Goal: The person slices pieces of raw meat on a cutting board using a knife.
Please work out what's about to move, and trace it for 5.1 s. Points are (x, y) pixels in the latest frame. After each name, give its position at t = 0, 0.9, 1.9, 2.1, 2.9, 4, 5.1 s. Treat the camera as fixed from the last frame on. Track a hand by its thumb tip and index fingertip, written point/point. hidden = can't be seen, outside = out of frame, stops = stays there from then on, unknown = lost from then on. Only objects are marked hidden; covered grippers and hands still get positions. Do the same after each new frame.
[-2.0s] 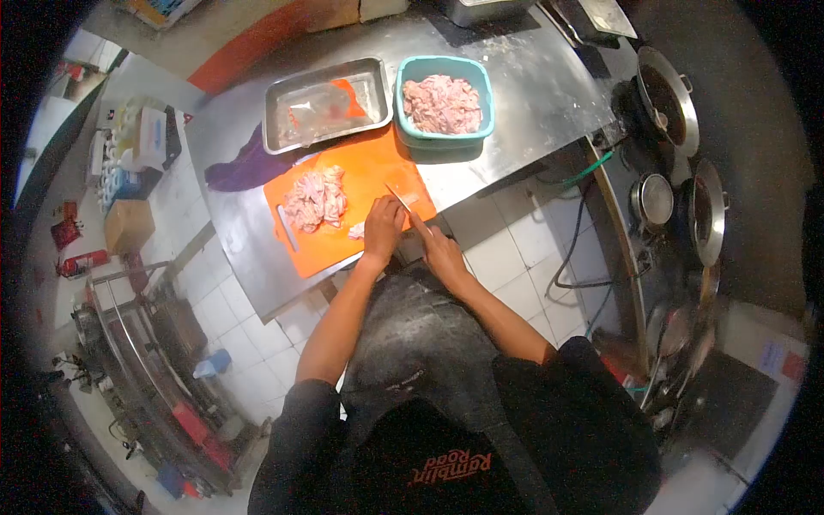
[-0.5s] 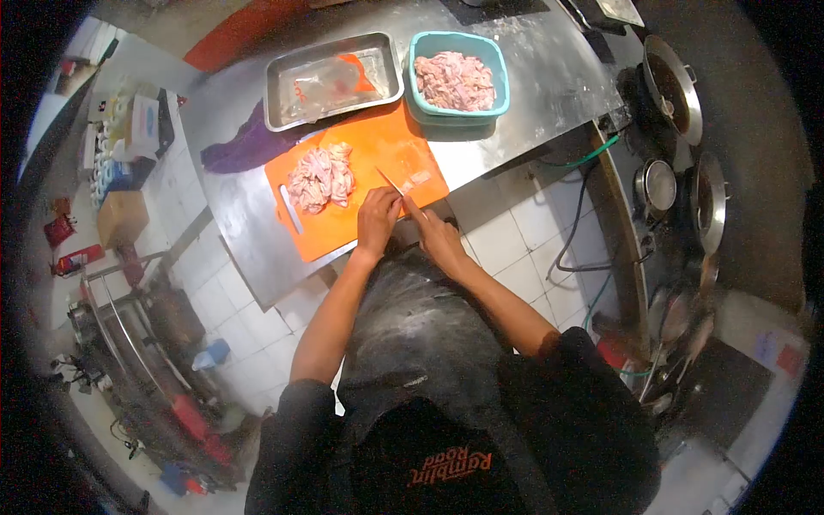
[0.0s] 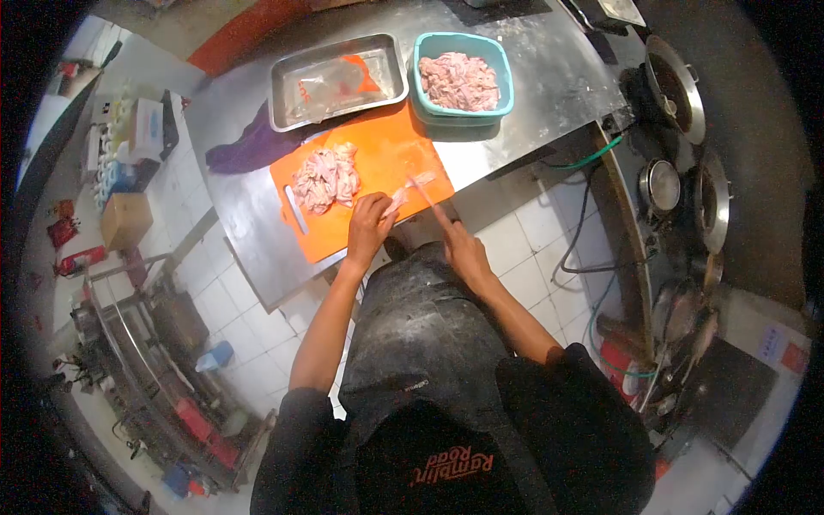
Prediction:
kitchen knife: (429, 201) (422, 210) (412, 218) (410, 217) (394, 196) (418, 217) (424, 201)
left hand: (395, 215)/(389, 201) (403, 199)/(400, 194) (398, 208)/(394, 201) (396, 208)/(394, 202) (397, 207)/(395, 201) (387, 216)/(383, 208) (372, 208)/(366, 202)
right hand: (451, 241)/(441, 206) (449, 253)/(433, 215) (431, 257)/(424, 224) (429, 256)/(422, 223) (412, 235)/(403, 196) (442, 262)/(430, 224) (438, 241)/(436, 207)

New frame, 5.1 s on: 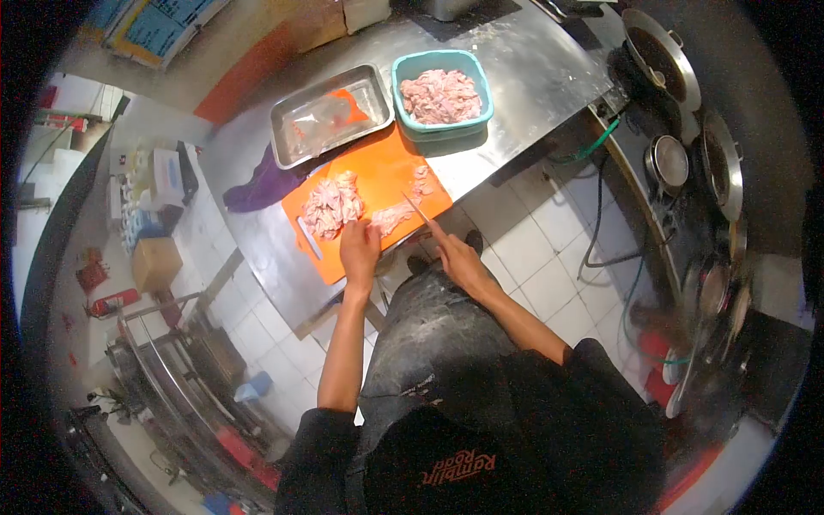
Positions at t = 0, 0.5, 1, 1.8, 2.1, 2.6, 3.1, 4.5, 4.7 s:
kitchen knife: (422, 215) (422, 223) (409, 212) (409, 211) (416, 220) (417, 230) (408, 230) (394, 219) (403, 231)
strip of raw meat: (389, 218) (403, 211) hidden hidden (406, 205) (392, 218) stops
left hand: (375, 227)/(369, 223) (408, 215)/(402, 208) (406, 214)/(403, 208) (405, 213)/(404, 211) (405, 213)/(405, 211) (388, 227)/(384, 218) (389, 229)/(382, 217) (392, 222)/(391, 220) (391, 224)/(390, 221)
right hand: (442, 250)/(433, 219) (449, 262)/(432, 225) (439, 250)/(421, 215) (438, 249)/(419, 212) (442, 257)/(425, 220) (440, 270)/(427, 231) (427, 266)/(417, 234) (417, 259)/(405, 224) (421, 266)/(408, 230)

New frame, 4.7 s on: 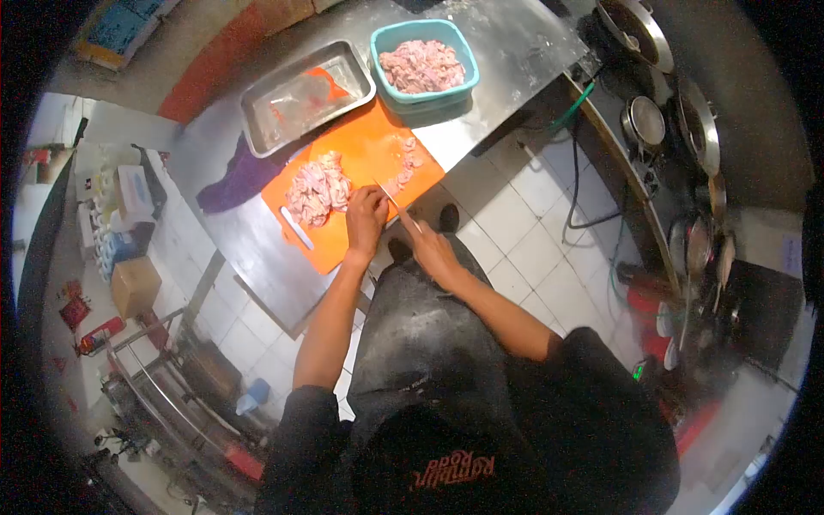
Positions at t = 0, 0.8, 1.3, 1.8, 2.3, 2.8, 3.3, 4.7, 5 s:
kitchen knife: (397, 207) (417, 183) (423, 177) (411, 206) (408, 198) (404, 213) (403, 213) (411, 197) (401, 214)
strip of raw meat: (383, 194) (377, 202) (393, 184) (383, 198) (386, 199) (391, 196) (392, 196) (382, 206) (378, 210)
left hand: (385, 202)/(383, 198) (373, 200)/(370, 188) (393, 179)/(388, 181) (372, 210)/(365, 199) (380, 205)/(374, 200) (390, 202)/(386, 196) (389, 204)/(388, 199) (389, 213)/(382, 200) (378, 218)/(369, 207)
right hand: (419, 242)/(403, 205) (437, 221)/(425, 186) (437, 215)/(435, 181) (428, 242)/(419, 210) (420, 230)/(418, 197) (426, 252)/(413, 217) (426, 256)/(412, 219) (434, 240)/(421, 201) (425, 249)/(406, 212)

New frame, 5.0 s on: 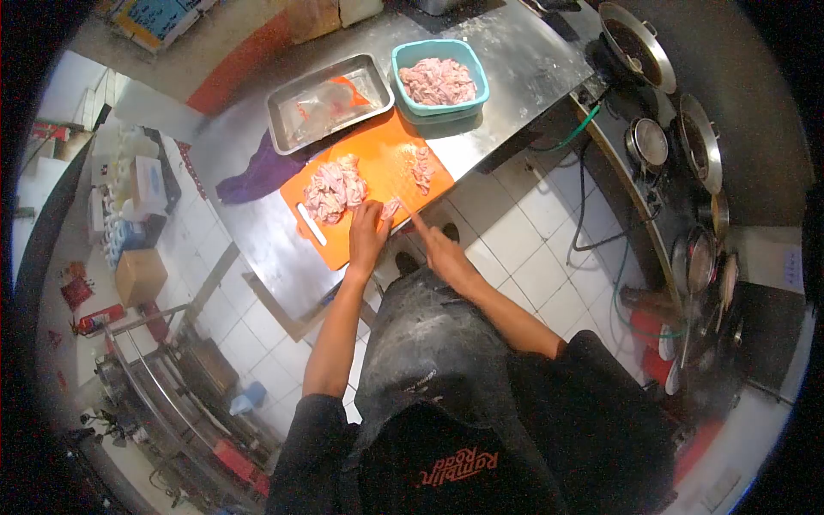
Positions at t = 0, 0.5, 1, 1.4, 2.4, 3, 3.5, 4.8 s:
kitchen knife: (412, 215) (406, 222) (395, 209) (389, 201) (408, 216) (453, 157) (466, 159) (510, 134)
left hand: (389, 218)/(382, 207) (391, 212)/(389, 207) (393, 212)/(391, 207) (393, 211)/(390, 208) (391, 213)/(388, 211) (420, 182)/(425, 161) (428, 190)/(427, 185) (360, 190)/(350, 182)
right hand: (432, 250)/(417, 213) (429, 258)/(414, 222) (417, 245)/(405, 209) (414, 244)/(401, 207) (434, 247)/(416, 212) (469, 197)/(466, 166) (490, 190)/(479, 162) (530, 162)/(520, 136)

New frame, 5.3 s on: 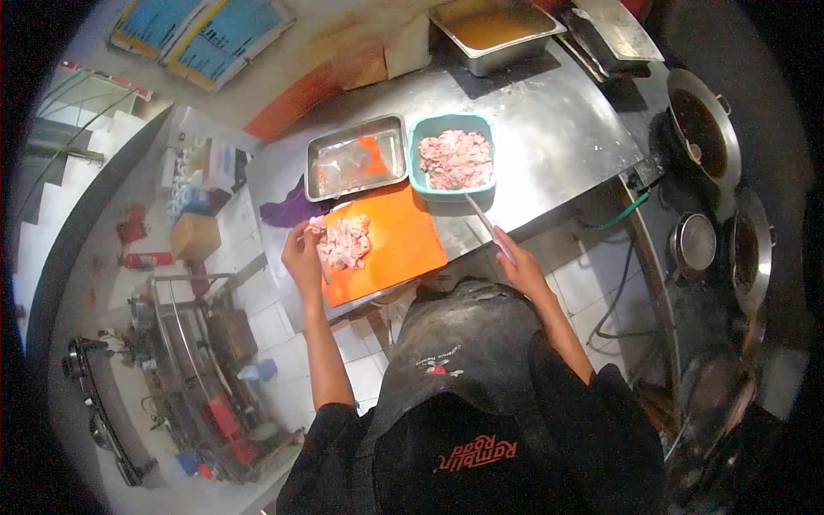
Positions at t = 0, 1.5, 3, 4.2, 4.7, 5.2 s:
kitchen knife: (488, 224) (433, 240) (428, 239) (426, 248) (417, 242) (429, 253)
strip of raw meat: (315, 227) (387, 239) (398, 241) (378, 262) (406, 233) (401, 242)
left hand: (308, 229)/(309, 223) (379, 240)/(377, 240) (390, 264)/(387, 261) (409, 241)/(408, 240) (409, 239)/(408, 238) (399, 249)/(395, 244)
right hand: (499, 256)/(497, 227) (453, 268)/(443, 239) (455, 264)/(438, 238) (453, 265)/(431, 244) (442, 261)/(421, 241) (456, 275)/(435, 248)

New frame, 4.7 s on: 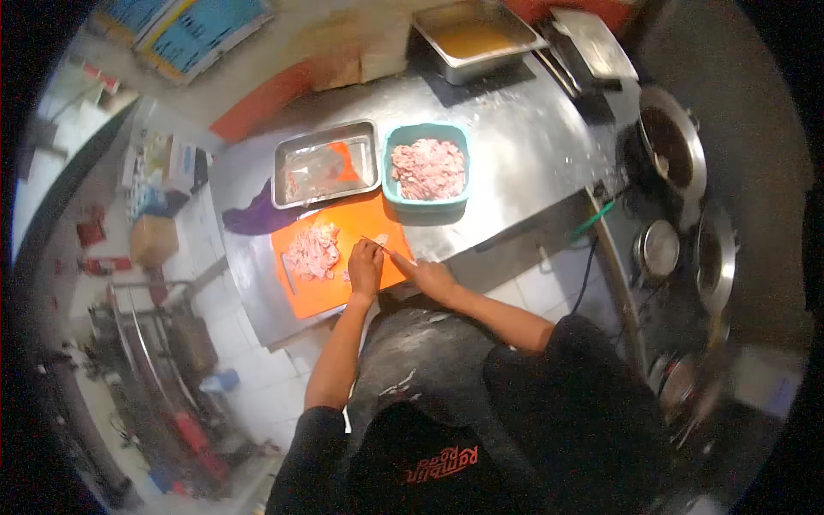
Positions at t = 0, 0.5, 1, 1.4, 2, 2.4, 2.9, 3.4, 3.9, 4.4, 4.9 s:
kitchen knife: (389, 252) (401, 264) (390, 264) (389, 269) (377, 260) (402, 279) (393, 264) (393, 263) (386, 257) (404, 264) (387, 263)
strip of raw meat: (377, 243) (373, 253) (372, 249) (372, 252) (369, 258) (368, 261) stops
left hand: (380, 249)/(379, 248) (371, 260)/(367, 255) (373, 257)/(371, 254) (373, 260)/(369, 257) (371, 259)/(370, 256) (368, 264)/(366, 258) (362, 274)/(359, 266) stops
right hand: (414, 272)/(393, 252) (430, 286)/(408, 259) (418, 289)/(395, 265) (415, 294)/(392, 266) (407, 287)/(383, 259) (432, 306)/(409, 276) (418, 293)/(400, 263) (421, 294)/(403, 257) (417, 287)/(394, 258) (435, 294)/(410, 265) (414, 293)/(394, 263)

